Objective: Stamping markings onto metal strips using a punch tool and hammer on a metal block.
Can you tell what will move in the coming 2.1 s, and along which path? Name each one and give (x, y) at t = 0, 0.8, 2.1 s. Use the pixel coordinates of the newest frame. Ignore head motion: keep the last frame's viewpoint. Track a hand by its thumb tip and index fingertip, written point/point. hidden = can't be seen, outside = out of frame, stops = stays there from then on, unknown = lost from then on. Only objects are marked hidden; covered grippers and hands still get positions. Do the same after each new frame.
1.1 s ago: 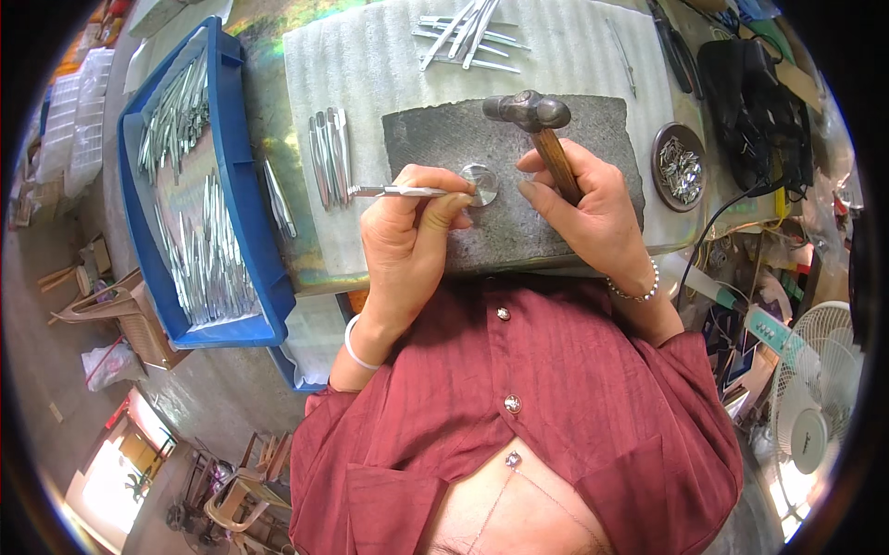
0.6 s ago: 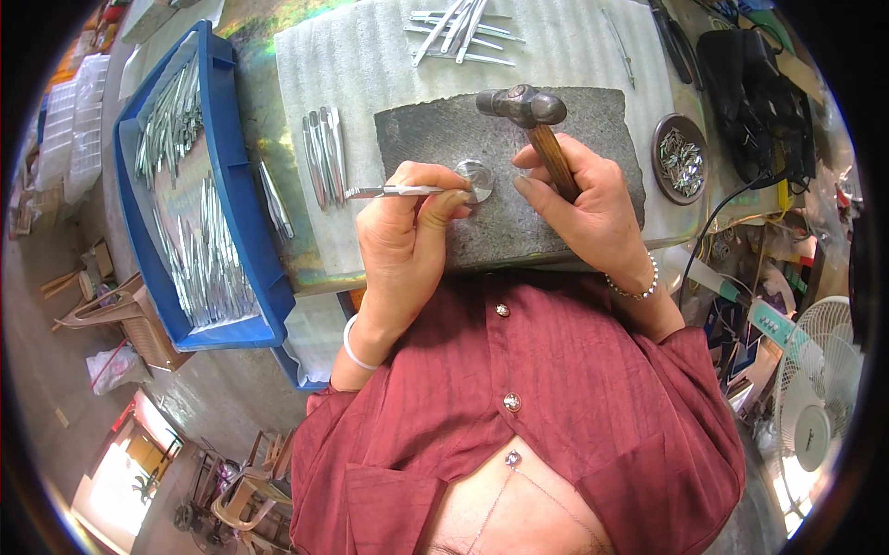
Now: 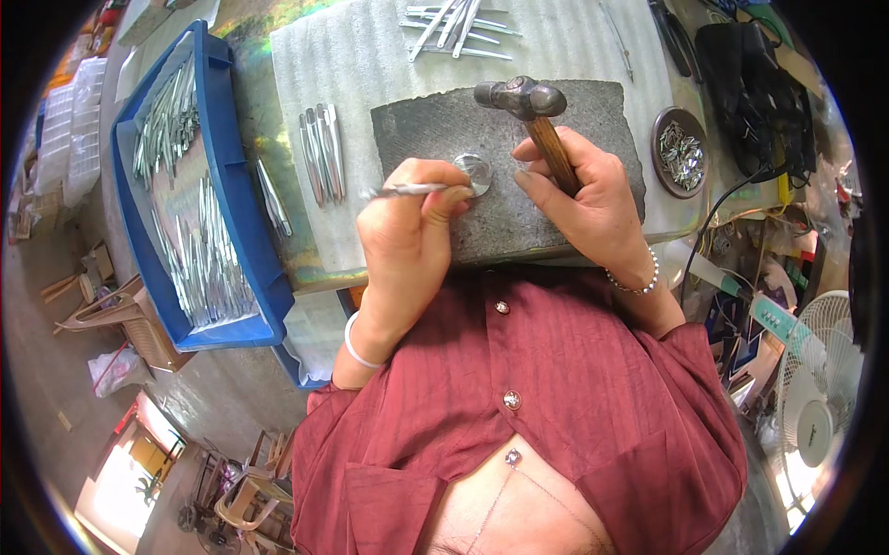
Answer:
ball-peen hammer with wooden handle: (533, 117) (486, 201) (602, 254)
slim shiny metal strip: (413, 189) hidden (500, 198)
left hand: (455, 186)/(454, 178) (470, 205)/(476, 195) (476, 201)/(473, 197)
right hand: (525, 180)/(526, 155) (518, 246)/(499, 214) (679, 365)/(679, 338)

